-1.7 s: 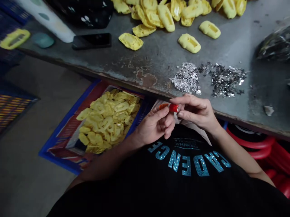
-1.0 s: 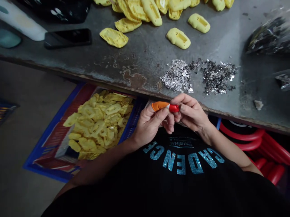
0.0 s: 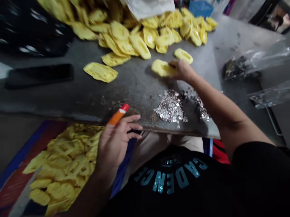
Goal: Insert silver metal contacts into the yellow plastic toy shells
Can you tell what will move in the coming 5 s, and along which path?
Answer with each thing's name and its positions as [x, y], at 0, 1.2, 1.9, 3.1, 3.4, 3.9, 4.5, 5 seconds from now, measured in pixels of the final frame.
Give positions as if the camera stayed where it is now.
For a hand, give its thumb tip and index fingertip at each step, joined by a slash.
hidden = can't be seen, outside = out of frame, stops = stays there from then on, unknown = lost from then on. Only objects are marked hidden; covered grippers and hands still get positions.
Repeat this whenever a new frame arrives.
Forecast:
yellow plastic toy shell: [164, 68] [175, 143] [179, 143] [187, 144] [190, 145] [185, 145] [184, 154] [184, 154]
small silver metal contact: hidden hidden hidden [214, 129] [212, 129] [210, 129] [196, 139] [196, 140]
left hand: [128, 120]/[131, 114] [167, 130]/[183, 134] [169, 130]/[186, 133] [181, 130]/[191, 133] [185, 130]/[193, 134] [179, 130]/[193, 135] [180, 138]/[193, 141] [181, 138]/[193, 138]
right hand: [169, 76]/[171, 75] [204, 121]/[204, 122] [206, 125]/[204, 123] [221, 131]/[219, 130] [211, 127]/[211, 127] [212, 131]/[211, 130] [198, 146]/[196, 142] [198, 145]/[196, 146]

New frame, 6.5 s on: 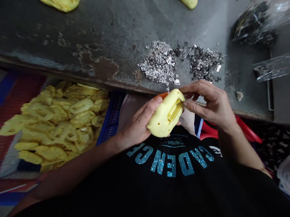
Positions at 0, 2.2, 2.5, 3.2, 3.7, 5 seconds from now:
yellow plastic toy shell: [166, 113] [166, 133] [157, 123] [169, 110] [181, 116] [119, 91]
small silver metal contact: [181, 103] hidden hidden hidden hidden [136, 110]
left hand: [161, 95]/[175, 93] [168, 119]/[173, 108] [153, 112]/[165, 105] [172, 99]/[172, 90] [184, 135]/[190, 101] [110, 104]/[129, 80]

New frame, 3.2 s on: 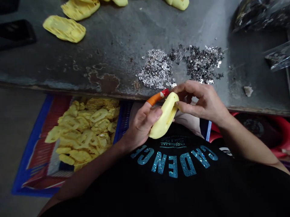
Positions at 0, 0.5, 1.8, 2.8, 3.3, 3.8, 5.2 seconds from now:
yellow plastic toy shell: [164, 116] [178, 121] [116, 104] [140, 108] [153, 112] [160, 115] [164, 116]
small silver metal contact: hidden hidden [133, 119] [144, 123] hidden hidden hidden
small silver metal contact: hidden hidden hidden [171, 104] [166, 110] [167, 108] [169, 108]
left hand: [164, 106]/[168, 95] [182, 140]/[185, 105] [108, 117]/[126, 92] [125, 105]/[145, 93] [138, 104]/[160, 102] [148, 102]/[173, 101] [154, 103]/[170, 99]
right hand: [173, 106]/[172, 99] [186, 112]/[185, 101] [166, 103]/[164, 102] [174, 104]/[171, 102] [169, 112]/[165, 108] [167, 116]/[167, 106] [165, 111]/[163, 104]

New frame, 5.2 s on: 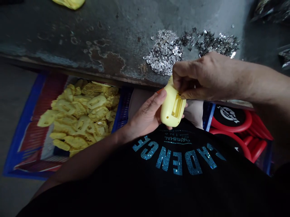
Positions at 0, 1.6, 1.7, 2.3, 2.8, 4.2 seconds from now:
yellow plastic toy shell: [174, 104] [170, 92] [169, 102] [179, 101] [180, 100] [180, 103]
small silver metal contact: [179, 95] hidden hidden [187, 88] [185, 91] [184, 92]
right hand: [175, 98]/[173, 90] [178, 102]/[181, 86] [184, 98]/[185, 86] [187, 89]/[192, 91] [184, 92]/[189, 94] [194, 96]/[186, 92]

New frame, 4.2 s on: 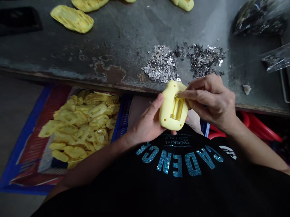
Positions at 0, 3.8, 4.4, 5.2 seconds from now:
yellow plastic toy shell: [174, 105] [146, 88] [147, 86] [154, 86]
small silver metal contact: hidden [149, 105] [149, 102] [154, 101]
small silver metal contact: [177, 96] [149, 83] [151, 82] [157, 81]
left hand: [166, 93]/[184, 95] [129, 81]/[152, 79] [131, 79]/[159, 83] [138, 79]/[163, 82]

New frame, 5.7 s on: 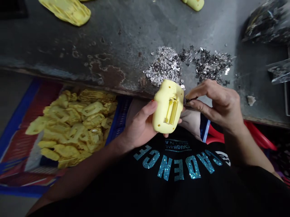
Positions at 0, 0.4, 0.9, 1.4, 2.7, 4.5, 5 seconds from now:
yellow plastic toy shell: [168, 107] [170, 115] [171, 115] [171, 116] [178, 120] [82, 122] hidden
small silver metal contact: [188, 100] [180, 107] [179, 108] [181, 111] [185, 114] hidden hidden
left hand: [158, 100]/[177, 100] [162, 104]/[179, 106] [163, 105]/[180, 105] [164, 111]/[175, 104] [175, 117]/[180, 109] [102, 128]/[79, 114] [81, 117]/[74, 110]
right hand: [188, 103]/[185, 101] [183, 110]/[179, 108] [183, 114]/[176, 111] [184, 113]/[185, 106] [186, 118]/[189, 115] [151, 61]/[146, 50] [73, 10]/[78, 20]

